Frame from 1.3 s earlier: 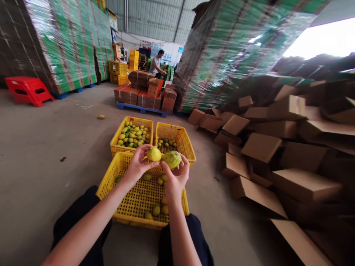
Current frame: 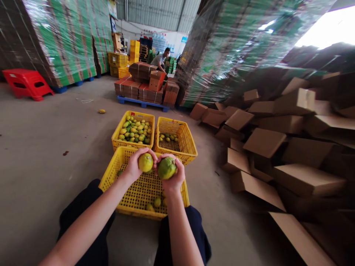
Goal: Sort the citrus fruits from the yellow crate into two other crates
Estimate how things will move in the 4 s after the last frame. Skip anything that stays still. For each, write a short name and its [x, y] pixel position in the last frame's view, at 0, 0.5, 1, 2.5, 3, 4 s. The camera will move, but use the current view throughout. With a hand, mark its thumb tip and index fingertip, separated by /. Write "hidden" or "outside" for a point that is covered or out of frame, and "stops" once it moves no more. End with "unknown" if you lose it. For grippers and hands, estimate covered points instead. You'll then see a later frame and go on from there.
yellow lemon: [145, 162] [146, 160] [145, 155] [145, 154] [145, 155] [148, 157]
large green-yellow lemon: [166, 168] [162, 162] stops
left hand: [148, 149]/[155, 159] [144, 147]/[152, 150] [144, 151]/[152, 150] [139, 145]/[143, 136] [140, 146]/[143, 138] [143, 147]/[150, 138]
right hand: [175, 159]/[162, 158] [168, 152]/[160, 151] [167, 155]/[162, 156] [174, 155]/[170, 147] [175, 156]/[169, 147] [171, 154]/[168, 149]

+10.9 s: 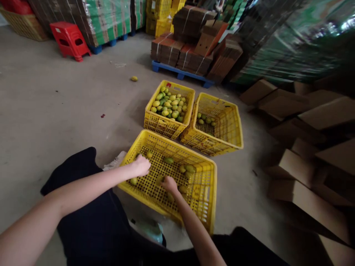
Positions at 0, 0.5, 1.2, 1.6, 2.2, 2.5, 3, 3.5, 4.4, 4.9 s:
half green, half yellow lemon: [139, 157] [156, 156] [162, 154] [166, 147] [180, 164] [178, 165] [178, 159] [178, 159] [177, 158] [174, 155]
pale yellow-green lemon: [160, 180] [160, 180] [167, 191] [197, 157] [199, 173] [197, 170] [194, 163] [192, 163] [192, 161] [197, 168]
left hand: [149, 170]/[147, 166] [154, 163]/[158, 154] [159, 160]/[167, 153] [169, 156]/[170, 143] [181, 177]/[184, 158] [179, 179]/[183, 160] [179, 171]/[183, 152] [180, 171]/[184, 152] [178, 168]/[181, 147] [178, 145]/[183, 148]
right hand: [158, 180]/[161, 180] [163, 164]/[163, 167] [165, 189]/[168, 190] [190, 164]/[193, 156] [196, 181]/[197, 172] [194, 178]/[198, 167] [190, 173]/[200, 162] [188, 172]/[199, 161] [190, 168]/[195, 155] [206, 158]/[191, 159]

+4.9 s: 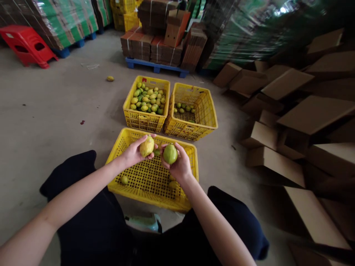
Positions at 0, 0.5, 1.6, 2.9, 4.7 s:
half green, half yellow lemon: [146, 146] [150, 154] [154, 146] [146, 145] [154, 120]
pale yellow-green lemon: [170, 154] hidden [170, 149] [176, 153] [188, 153]
left hand: [147, 136]/[155, 138] [150, 144]/[155, 140] [161, 156]/[160, 139] [146, 136]/[155, 137] [136, 115]/[141, 114]
right hand: [174, 142]/[163, 147] [145, 155]/[150, 142] [160, 155]/[164, 140] [180, 140]/[175, 140] [194, 144]/[193, 141]

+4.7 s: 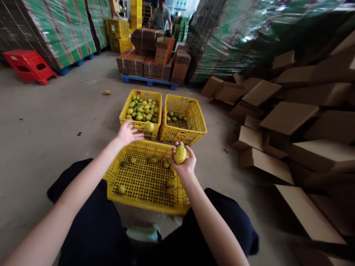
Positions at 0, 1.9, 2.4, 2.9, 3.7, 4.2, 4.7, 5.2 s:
round greenish-yellow lemon: [121, 189] [121, 189] [132, 179] [140, 171] [134, 141] [136, 140] [135, 137] [150, 139]
oval yellow lemon: [171, 191] [171, 191] [171, 191] [171, 191] [171, 191] [166, 195] [160, 183] [174, 145]
left hand: [132, 123]/[136, 123] [135, 168]/[135, 164] unknown
right hand: [184, 147]/[183, 143] [196, 144]/[201, 144] [201, 142]/[205, 142] [203, 142]/[208, 144] [161, 173]/[165, 175] [161, 193]/[163, 191] [156, 180]/[159, 180] [170, 149]/[174, 143]

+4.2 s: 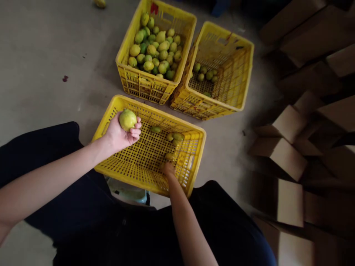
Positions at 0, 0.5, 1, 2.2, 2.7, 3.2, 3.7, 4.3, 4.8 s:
round greenish-yellow lemon: [128, 120] [131, 117] [160, 132] [164, 129] [163, 133] [151, 139] [136, 131] [142, 127] [140, 136]
oval yellow lemon: [163, 168] [159, 160] [203, 147] [192, 143] [192, 138] [190, 138] [176, 151] [176, 137] [181, 144]
left hand: [124, 110]/[136, 116] [129, 106]/[140, 114] [168, 136]/[166, 125] [166, 142]/[170, 112] [164, 147]/[170, 115] [155, 118]/[163, 126] [138, 110]/[142, 107] [136, 110]/[144, 111] [139, 108]/[139, 115]
right hand: [158, 164]/[161, 162] [156, 154]/[159, 155] [191, 150]/[201, 135] [179, 144]/[194, 128] [178, 141]/[203, 130] [202, 140]/[195, 117] [192, 135]/[184, 133] [190, 127]/[181, 126] [204, 128]/[184, 127]

